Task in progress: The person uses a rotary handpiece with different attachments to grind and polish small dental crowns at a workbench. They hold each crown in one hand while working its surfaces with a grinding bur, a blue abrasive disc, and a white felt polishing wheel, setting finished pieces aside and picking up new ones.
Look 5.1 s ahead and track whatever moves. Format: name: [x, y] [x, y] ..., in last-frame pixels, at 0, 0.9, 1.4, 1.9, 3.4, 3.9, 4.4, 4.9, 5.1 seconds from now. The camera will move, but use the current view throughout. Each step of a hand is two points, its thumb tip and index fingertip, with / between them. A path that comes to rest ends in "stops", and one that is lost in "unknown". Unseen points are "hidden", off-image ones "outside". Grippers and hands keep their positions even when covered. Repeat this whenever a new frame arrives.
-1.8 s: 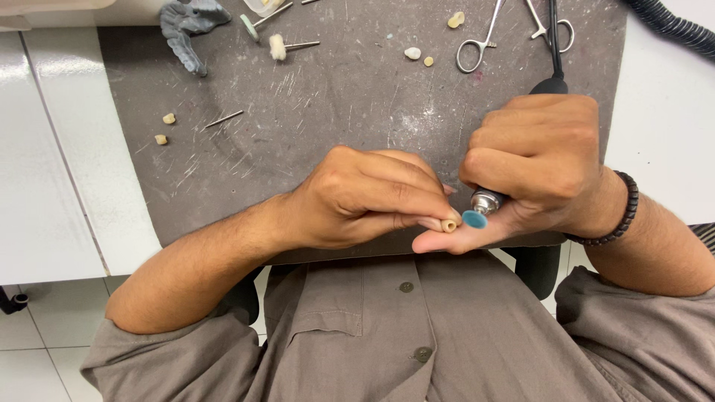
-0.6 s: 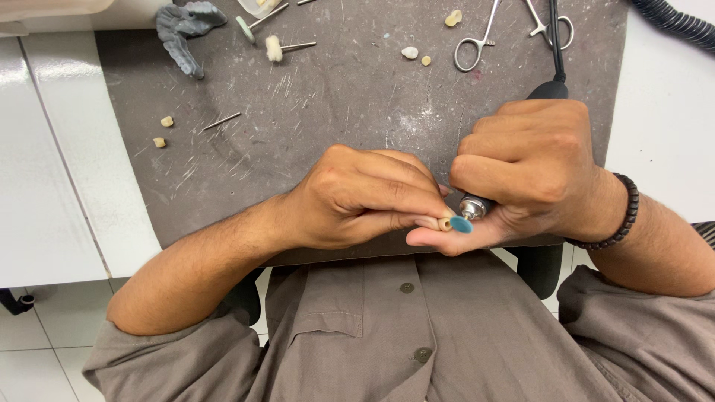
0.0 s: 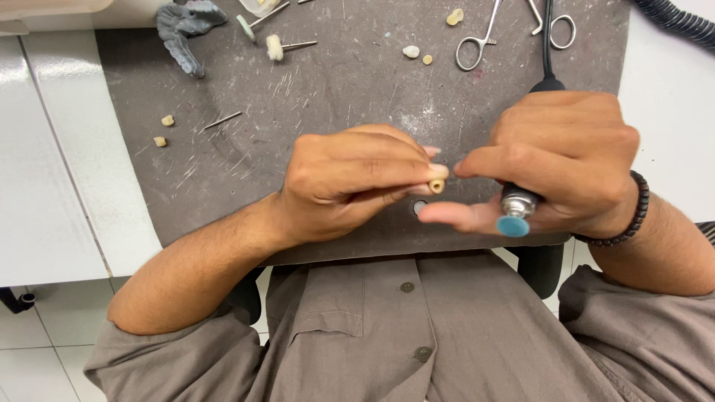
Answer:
black rotary handpiece: [532, 145] [516, 155] [511, 152] [510, 136] [508, 147] stops
blue abrasive disc: [513, 226] [505, 218] [493, 212] [448, 191] [455, 198] [442, 175] [438, 178] stops
beige dental crown: [437, 184] [438, 172] [432, 167] [434, 191] [428, 179] stops
left hand: [426, 197]/[435, 173] [428, 182]/[434, 155] [422, 171]/[425, 152] [422, 215]/[426, 182] [415, 186]/[416, 167] [397, 184]/[409, 162] [395, 190]/[410, 163] [406, 194]/[411, 164] [407, 195]/[413, 166]
right hand: [427, 202]/[472, 169] [438, 175]/[446, 153] [429, 177]/[442, 155] [419, 224]/[493, 170] [412, 211]/[481, 176] [412, 200]/[470, 164] [411, 205]/[473, 168] stops

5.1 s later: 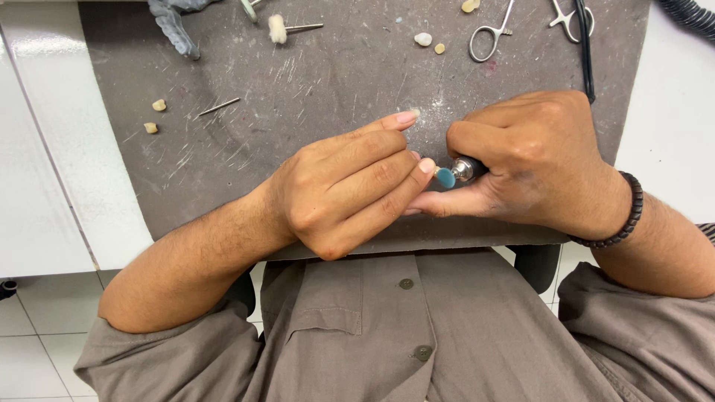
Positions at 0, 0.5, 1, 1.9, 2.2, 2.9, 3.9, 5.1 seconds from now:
black rotary handpiece: [523, 138] [525, 139] [553, 105] [524, 8] [494, 35] [479, 44] outside outside
blue abrasive disc: [445, 178] [449, 175] [508, 104] [458, 8] outside outside hidden hidden
beige dental crown: [435, 171] [436, 172] [418, 88] [450, 21] stops
left hand: [417, 191]/[426, 160] [413, 189]/[425, 161] [388, 97]/[388, 90] [420, 84]/[423, 36] [424, 20]/outside [442, 64]/[439, 15] outside outside
right hand: [415, 202]/[485, 164] [415, 202]/[486, 166] [453, 123]/[506, 108] [508, 23]/outside [470, 35]/outside [451, 58]/outside outside outside/[492, 20]

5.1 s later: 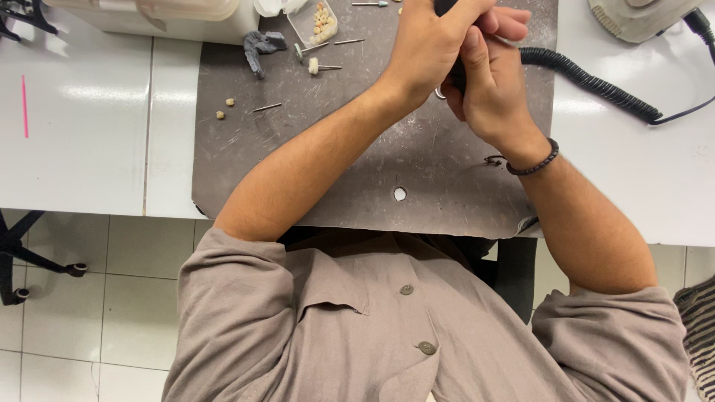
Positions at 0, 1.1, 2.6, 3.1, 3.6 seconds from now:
black rotary handpiece: [454, 39] [449, 53] [453, 63] [454, 73] [464, 50]
left hand: outside/[491, 31] [472, 2]/[504, 24] outside/[516, 4] outside/[512, 15] [384, 36]/[387, 23]
right hand: [471, 19]/[442, 61] [474, 17]/[439, 72] [472, 7]/[440, 75] [466, 13]/[435, 81] [467, 62]/[489, 82]

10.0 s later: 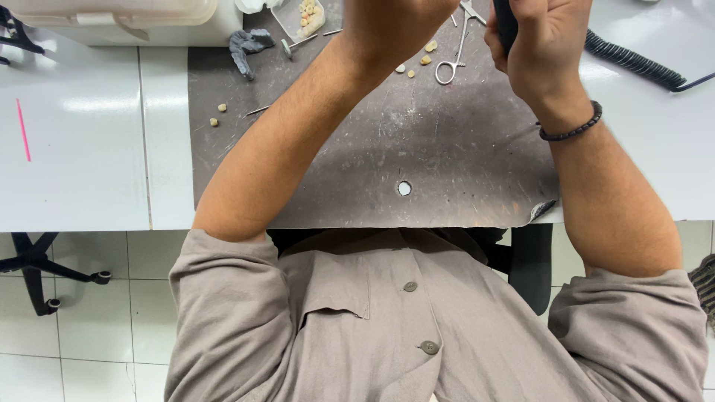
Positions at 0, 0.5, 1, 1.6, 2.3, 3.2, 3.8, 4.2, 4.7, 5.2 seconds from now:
black rotary handpiece: [507, 20] [504, 19] [515, 24] [503, 30] [543, 14] [451, 112] [463, 117] [462, 116] [465, 119] [485, 89]
white felt polishing wheel: hidden hidden hidden hidden hidden [407, 114] [434, 149] [436, 148] [436, 167] [435, 139]
beige dental crown: [426, 60] [426, 60] hidden hidden hidden [392, 89] [400, 105] [405, 110] [406, 118] [409, 134]
right hand: outside/[487, 32] outside/[489, 42] outside/[496, 52] outside/[472, 27] [535, 2]/[514, 15] [416, 111]/[407, 88] [409, 117]/[412, 100] [408, 116]/[412, 96] [421, 144]/[421, 102] [424, 148]/[460, 115]

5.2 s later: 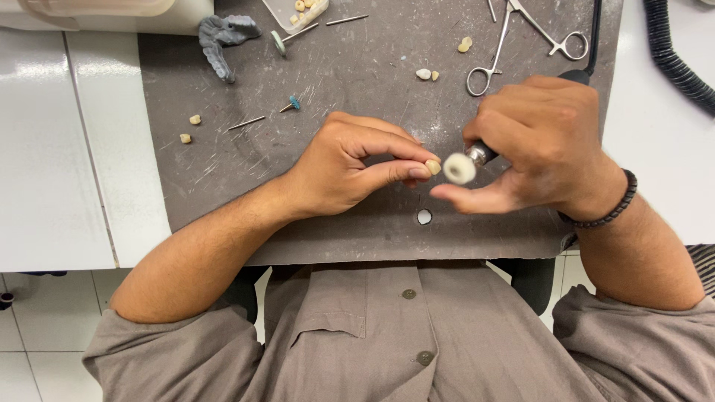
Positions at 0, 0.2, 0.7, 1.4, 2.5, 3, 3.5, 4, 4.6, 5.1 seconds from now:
white felt polishing wheel: [459, 169] [449, 169] [441, 175] [438, 180] [441, 176] [434, 182] [434, 159] [437, 152] [440, 152] [448, 150]
beige dental crown: [432, 166] [432, 171] [430, 175] [426, 181] [426, 175] [423, 177] [424, 165] [425, 158] stops
left hand: [419, 172]/[433, 164] [420, 176]/[434, 167] [419, 176]/[432, 166] [416, 187]/[427, 174] [414, 179]/[424, 168] [415, 179]/[424, 170] [416, 169]/[423, 158] [415, 163]/[420, 150] [411, 156]/[418, 147] [413, 160]/[423, 142]
right hand: [446, 178]/[491, 145] [419, 192]/[498, 151] [415, 187]/[498, 159] [414, 199]/[499, 164] [413, 189]/[502, 160] [412, 189]/[498, 160] [413, 177]/[497, 148] [422, 169]/[502, 140] [417, 167]/[499, 139] [423, 154]/[497, 133]

